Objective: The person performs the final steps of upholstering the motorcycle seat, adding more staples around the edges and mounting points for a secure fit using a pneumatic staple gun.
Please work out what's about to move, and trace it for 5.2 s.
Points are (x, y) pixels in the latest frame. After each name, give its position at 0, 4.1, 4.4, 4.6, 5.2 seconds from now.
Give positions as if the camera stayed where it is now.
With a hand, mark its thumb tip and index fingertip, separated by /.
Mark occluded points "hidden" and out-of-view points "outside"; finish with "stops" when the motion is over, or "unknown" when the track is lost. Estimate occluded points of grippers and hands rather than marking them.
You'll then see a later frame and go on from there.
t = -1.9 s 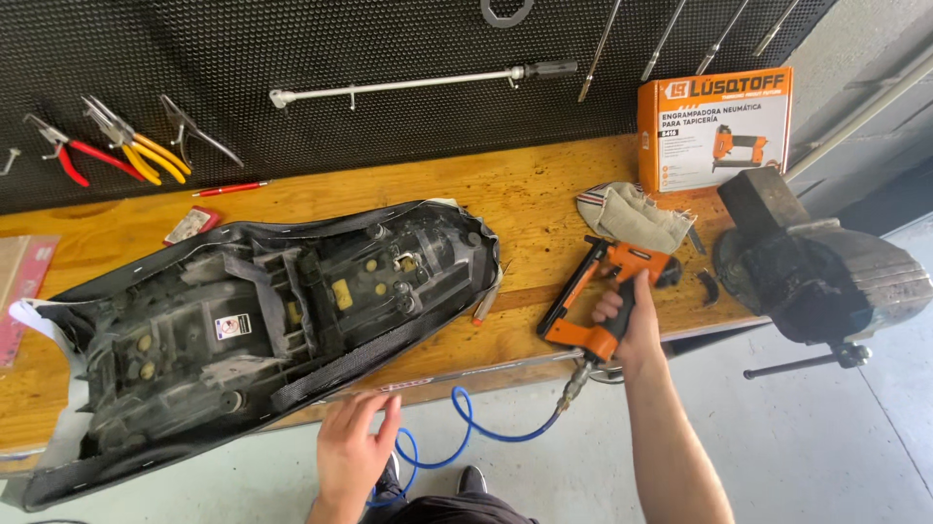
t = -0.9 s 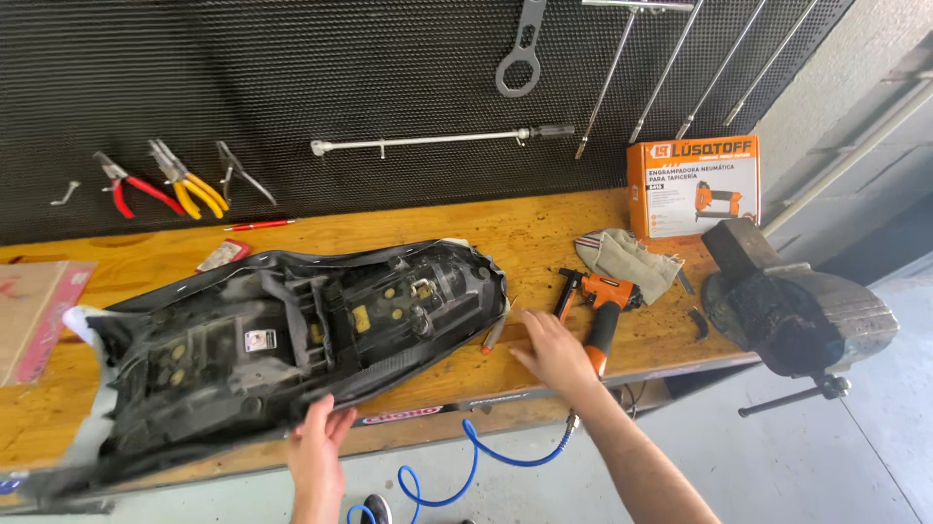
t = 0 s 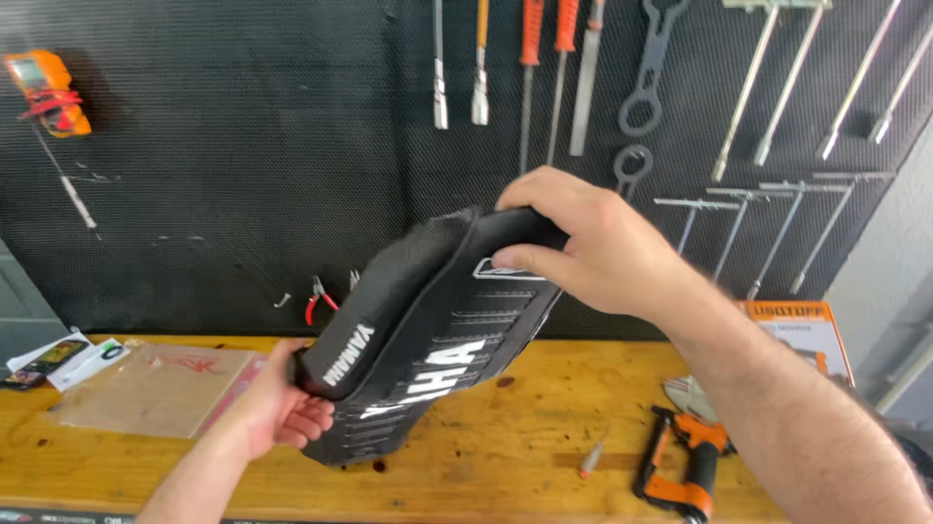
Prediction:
black motorcycle seat: (423, 338) (353, 264) (354, 276) (365, 287) (422, 373)
left hand: (304, 346)/(332, 417) (278, 134)/(283, 148) (302, 183)/(281, 162) (370, 219)/(325, 186) (521, 456)/(529, 454)

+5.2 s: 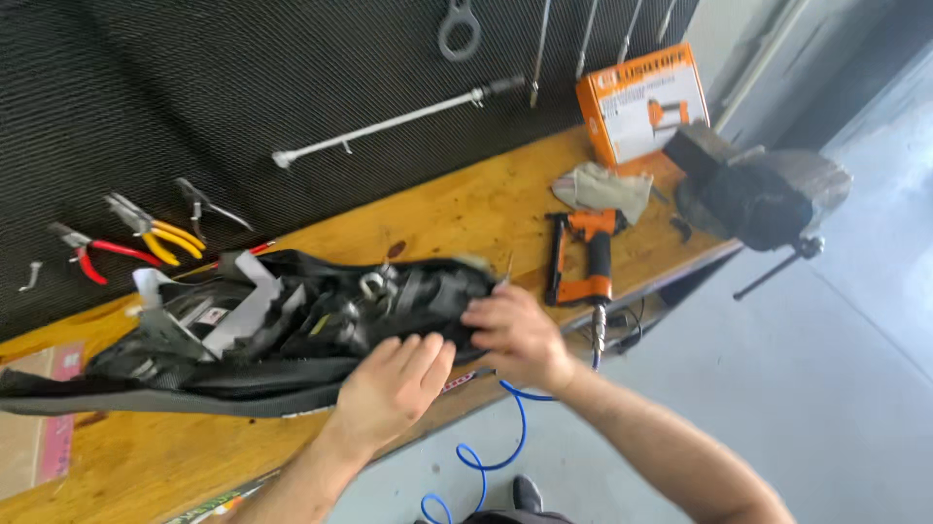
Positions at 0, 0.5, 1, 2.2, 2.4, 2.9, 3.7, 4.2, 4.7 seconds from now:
black motorcycle seat: (270, 335) (276, 356) (271, 365) (272, 364) (268, 370) (267, 366) (271, 364) stops
orange pneumatic staple gun with blue hose: (586, 255) (586, 255) (586, 255) (586, 255) (588, 257) (633, 290) (536, 392) (529, 399) (530, 399)
left hand: (438, 362)/(446, 355) (477, 406)/(467, 397) (483, 400)/(472, 403) (473, 383)/(473, 390) (473, 383)/(471, 387) (471, 384)/(476, 387) (485, 377)/(481, 378) (479, 369)/(474, 376) (480, 370)/(472, 376)
right hand: (478, 359)/(479, 350) (476, 403)/(473, 395) (484, 390)/(485, 382) (578, 270)/(605, 253) (579, 269)/(609, 266) (628, 303)/(628, 297) (534, 418)/(556, 430) (535, 435)/(551, 432) (534, 434)/(549, 432)

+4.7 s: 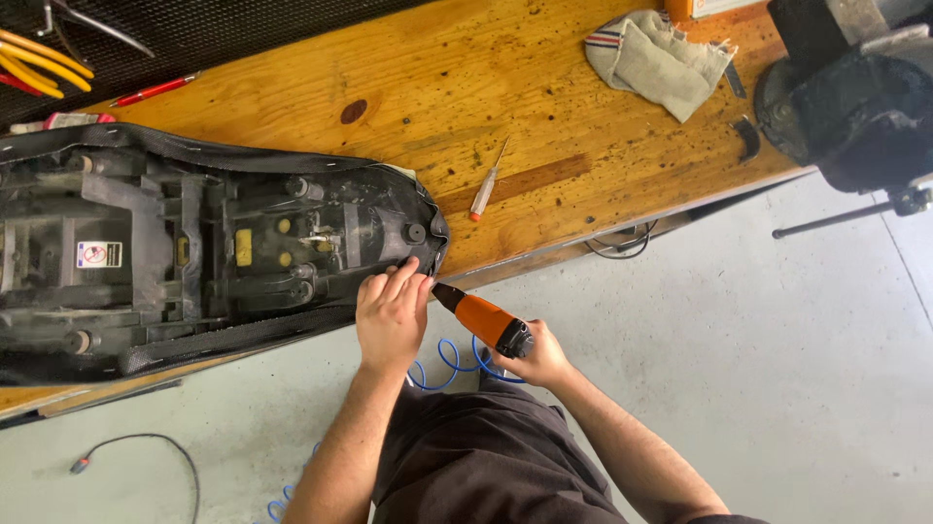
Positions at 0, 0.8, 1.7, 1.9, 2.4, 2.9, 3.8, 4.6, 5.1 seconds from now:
orange pneumatic staple gun with blue hose: (488, 323) (476, 301) (482, 303) (478, 302) (474, 293) (470, 292) (470, 287) (561, 361) (555, 380)
right hand: (485, 359)/(503, 358) (483, 334)/(507, 344) (473, 330)/(500, 346) (472, 327)/(501, 344) (489, 329)/(515, 337) (487, 328)/(510, 324) (485, 325)/(513, 333) (549, 393)/(565, 398) (548, 412)/(556, 411)

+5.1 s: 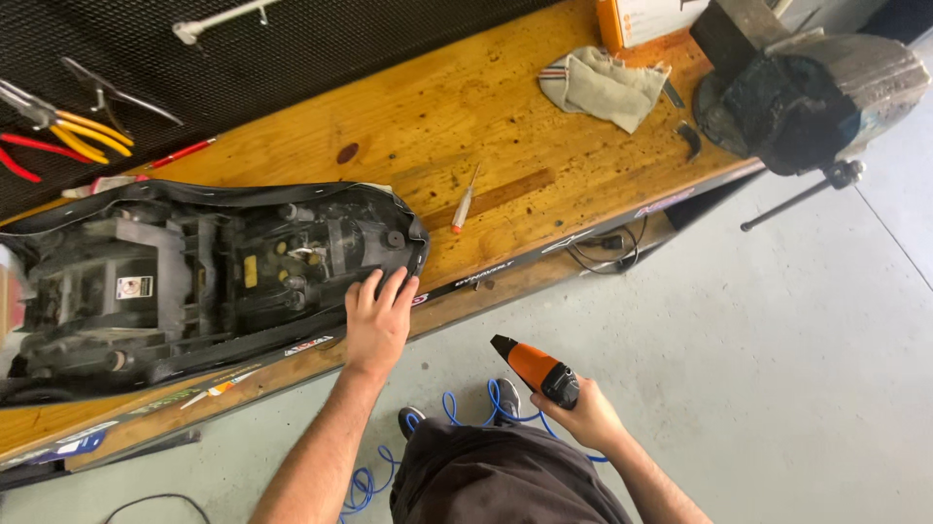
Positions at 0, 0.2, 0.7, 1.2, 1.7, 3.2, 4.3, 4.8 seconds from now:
black motorcycle seat: (175, 285) (172, 282) (154, 288) (143, 293) (153, 294) (154, 304) (132, 320) (143, 322)
orange pneumatic staple gun with blue hose: (536, 370) (537, 368) (593, 246) (546, 151) (550, 152) (536, 152) stops
left hand: (405, 298)/(415, 288) (404, 307)/(410, 303) (359, 390)/(341, 380) (354, 411)/(342, 404) (361, 374)/(360, 367) (344, 343)/(335, 341) (334, 327)/(325, 326) (345, 319)/(325, 327)
right hand: (537, 405)/(545, 405) (536, 404)/(544, 403) (601, 240)/(592, 266) (554, 118)/(549, 144) (554, 130)/(558, 148) (372, 328)/(374, 324) (322, 321)/(326, 314) (329, 317)/(334, 309)

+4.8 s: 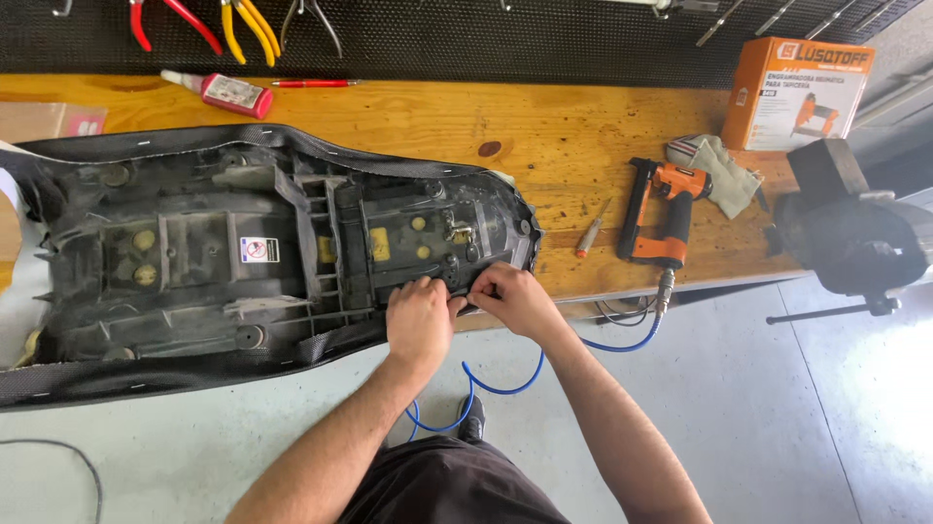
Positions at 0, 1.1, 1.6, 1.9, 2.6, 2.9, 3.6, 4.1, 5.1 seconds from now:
black motorcycle seat: (277, 255) (280, 254) (281, 247) (277, 245) (274, 270) (267, 273) (313, 200) (327, 190) (366, 160)
orange pneumatic staple gun with blue hose: (665, 211) (665, 211) (665, 215) (699, 263) (580, 366) (526, 348) (556, 323) (546, 313) (530, 303)
left hand: (464, 310)/(442, 312) (471, 317)/(452, 217) (473, 313)/(454, 209) (466, 308)/(451, 224) (461, 321)/(453, 254) (457, 311)/(457, 249) (487, 267)/(484, 205) (492, 256)/(495, 214) (485, 249)/(504, 224)
right hand: (473, 306)/(478, 300) (691, 234)/(727, 237) (661, 233)/(674, 237) (682, 283)/(685, 284) (580, 406)/(585, 414) (529, 386)/(538, 396) (542, 347)/(546, 364) (535, 346)/(543, 334) (511, 335)/(522, 358)

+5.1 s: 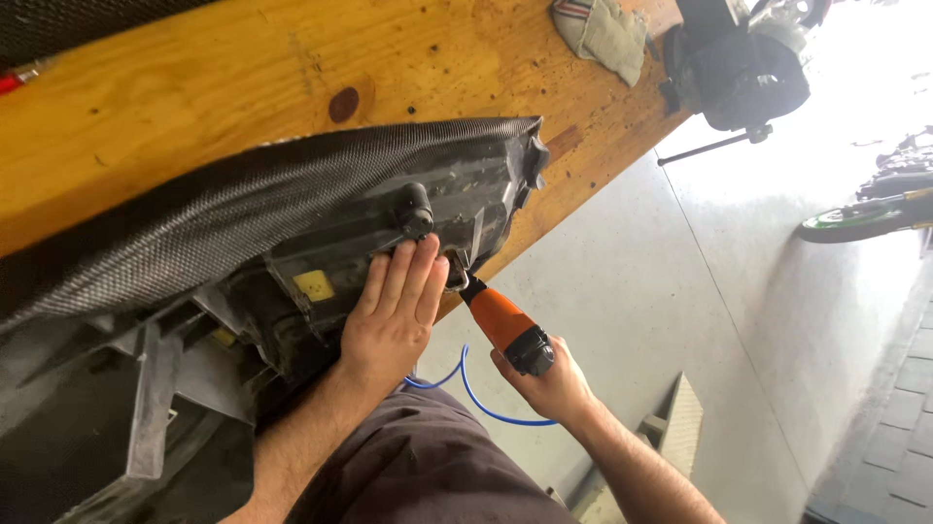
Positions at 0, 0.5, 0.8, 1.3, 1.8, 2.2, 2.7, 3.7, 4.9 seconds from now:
black motorcycle seat: (204, 313) (203, 319) (218, 322) (232, 326) (244, 306) (238, 305) (248, 289) (240, 285) (273, 277)
orange pneumatic staple gun with blue hose: (504, 323) (503, 328) (504, 327) (507, 312) (509, 308) (506, 308) (516, 320) (493, 344) (471, 354)
left hand: (435, 298)/(449, 260) (439, 296)/(447, 257) (440, 301)/(458, 266) (447, 302)/(467, 270) (446, 296)/(464, 265) (443, 295)/(463, 264) (447, 283)/(459, 255) (443, 285)/(457, 259) (452, 279)/(453, 250)
right hand: (497, 364)/(516, 380) (490, 363)/(511, 391) (486, 358)/(505, 384) (482, 342)/(507, 375) (489, 342)/(485, 327) (483, 338)/(478, 320) (485, 352)/(496, 371) (510, 341)/(512, 337) (499, 357)/(500, 342)

